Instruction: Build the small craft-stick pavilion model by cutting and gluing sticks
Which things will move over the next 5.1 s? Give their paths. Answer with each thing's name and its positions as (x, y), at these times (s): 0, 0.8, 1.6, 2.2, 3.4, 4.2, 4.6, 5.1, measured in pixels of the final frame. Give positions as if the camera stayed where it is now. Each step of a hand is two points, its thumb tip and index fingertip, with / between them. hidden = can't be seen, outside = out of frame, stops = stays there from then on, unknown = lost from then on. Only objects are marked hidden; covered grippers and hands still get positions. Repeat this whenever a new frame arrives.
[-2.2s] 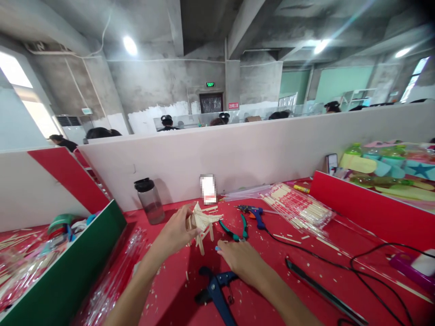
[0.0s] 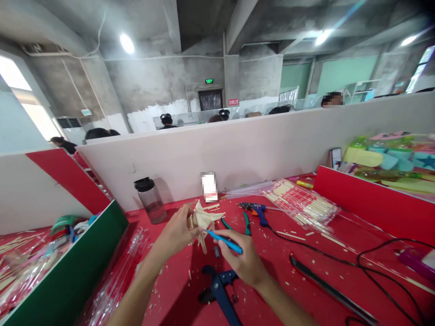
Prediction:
light blue marker pen: (226, 242) (223, 245) (234, 239) (224, 248) (229, 245) (230, 238) (227, 240) (213, 231)
small blue marker cap: (217, 252) (217, 252) (217, 252) (217, 252) (226, 254) (221, 239) (218, 231) hidden
left hand: (201, 227)/(196, 219) (200, 227)/(195, 220) (200, 228)/(195, 220) (201, 228)/(196, 215) (194, 227)/(195, 228) (191, 227)/(193, 228) (192, 228)/(196, 229) (191, 232)/(196, 228)
right hand: (220, 242)/(213, 235) (217, 245)/(209, 238) (229, 236)/(222, 233) (221, 256)/(216, 245) (223, 261)/(218, 250) (227, 265)/(224, 247) (217, 254)/(217, 248) (205, 236)/(205, 238)

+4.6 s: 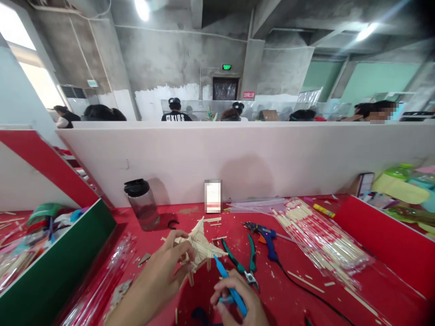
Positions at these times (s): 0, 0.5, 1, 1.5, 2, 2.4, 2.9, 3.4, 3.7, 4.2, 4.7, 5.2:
light blue marker pen: (230, 285) (213, 270) (208, 271) (211, 276) (238, 313) (243, 322) (247, 315) (241, 325) (239, 312) outside outside outside
small blue marker cap: (225, 299) hidden hidden hidden hidden hidden outside outside outside outside outside hidden
short wooden stick piece: hidden hidden hidden (186, 263) (211, 322) outside outside outside outside hidden hidden hidden
left hand: (187, 262)/(192, 264) (185, 265)/(192, 261) (183, 267)/(191, 264) (183, 255)/(187, 255) outside outside outside outside outside outside outside outside
right hand: (215, 308)/(215, 293) (202, 277)/(202, 277) (195, 274)/(200, 277) (197, 279)/(201, 284) (219, 323)/outside outside/(225, 322) outside/(232, 317) outside (244, 324)/(228, 307) outside/(228, 319) outside outside

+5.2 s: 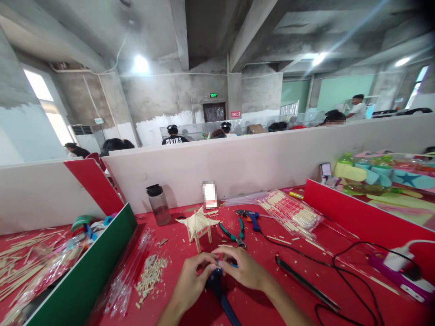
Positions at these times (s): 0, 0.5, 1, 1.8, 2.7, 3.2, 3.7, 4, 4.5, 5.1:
light blue marker pen: (227, 260) (227, 243) (226, 249) (224, 259) stops
dark blue long-handled cutter: (216, 283) (216, 283) (216, 283) (216, 283) (216, 283) (216, 283) (215, 279) (222, 275) (222, 262) (221, 263)
short wooden stick piece: hidden (207, 255) (210, 256) (211, 256) (207, 254) (207, 253) (206, 251) (205, 249) (209, 242) (210, 244)
left hand: (217, 264)/(219, 270) (208, 253)/(207, 257) (210, 253)/(208, 259) (211, 255)/(210, 260) (210, 254)/(208, 260) (209, 252)/(206, 259) (206, 250)/(204, 255) (204, 249)/(203, 254) (208, 242)/(208, 247) (211, 244)/(211, 250)
right hand: (220, 264)/(211, 256) (230, 242)/(220, 235) (231, 241)/(222, 235) (253, 247)/(235, 233) (238, 234)/(227, 236) (240, 233)/(229, 233) (221, 319)/(220, 269) (232, 289)/(228, 270) (227, 269)/(219, 264) (226, 276)/(219, 268)

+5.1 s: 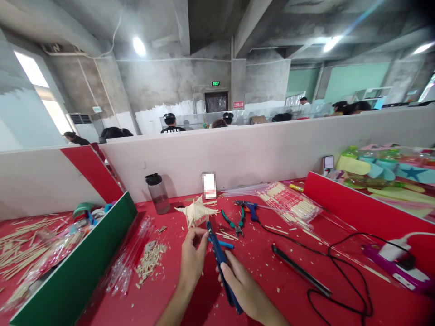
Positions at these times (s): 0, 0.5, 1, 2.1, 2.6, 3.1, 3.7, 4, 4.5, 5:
dark blue long-handled cutter: (217, 249) (217, 248) (217, 249) (217, 248) (219, 239) (237, 234) (238, 229) (237, 224) stops
short wooden stick piece: (207, 232) (207, 232) (206, 233) hidden (213, 239) (208, 240) hidden hidden hidden (210, 222)
right hand: (222, 261)/(215, 254) (222, 263)/(217, 250) (223, 263)/(219, 247) (223, 259)/(220, 248) (222, 255)/(222, 245) (241, 241)/(239, 237) (241, 236)/(245, 223) (238, 229)/(245, 218) (237, 233)/(244, 217) (210, 225)/(206, 217)

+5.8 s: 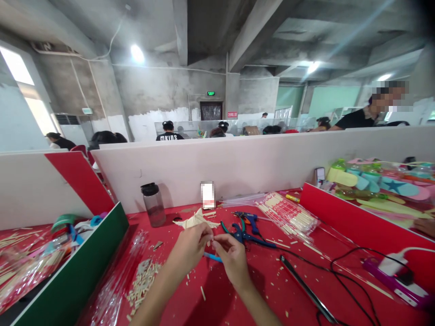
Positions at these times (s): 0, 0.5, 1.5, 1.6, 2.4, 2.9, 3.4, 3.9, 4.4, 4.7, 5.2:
craft-stick pavilion model: (195, 222) (195, 222) (195, 222) (195, 222) (195, 222) (201, 227) stops
left hand: (207, 237)/(210, 241) (203, 233)/(205, 238) (214, 241)/(216, 245) (215, 244)/(217, 246) (186, 221)/(185, 224) (194, 226)/(194, 223) (196, 227)/(195, 225) stops
right hand: (213, 242)/(213, 242) (220, 240)/(219, 245) (223, 241)/(221, 243) (222, 242)/(220, 243) (215, 242)/(215, 242) (210, 243)/(208, 245) (206, 238)/(210, 239) stops

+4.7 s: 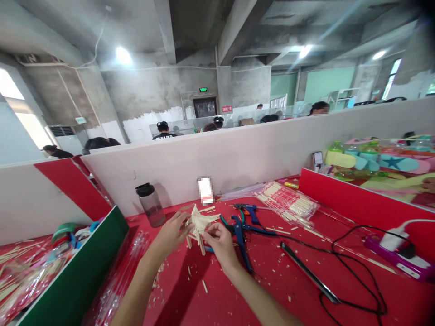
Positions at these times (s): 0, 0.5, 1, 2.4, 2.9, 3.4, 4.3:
left hand: (193, 223)/(192, 223) (192, 225)/(191, 220) (196, 231)/(191, 225) (196, 231)/(193, 224) (193, 230)/(193, 223) stops

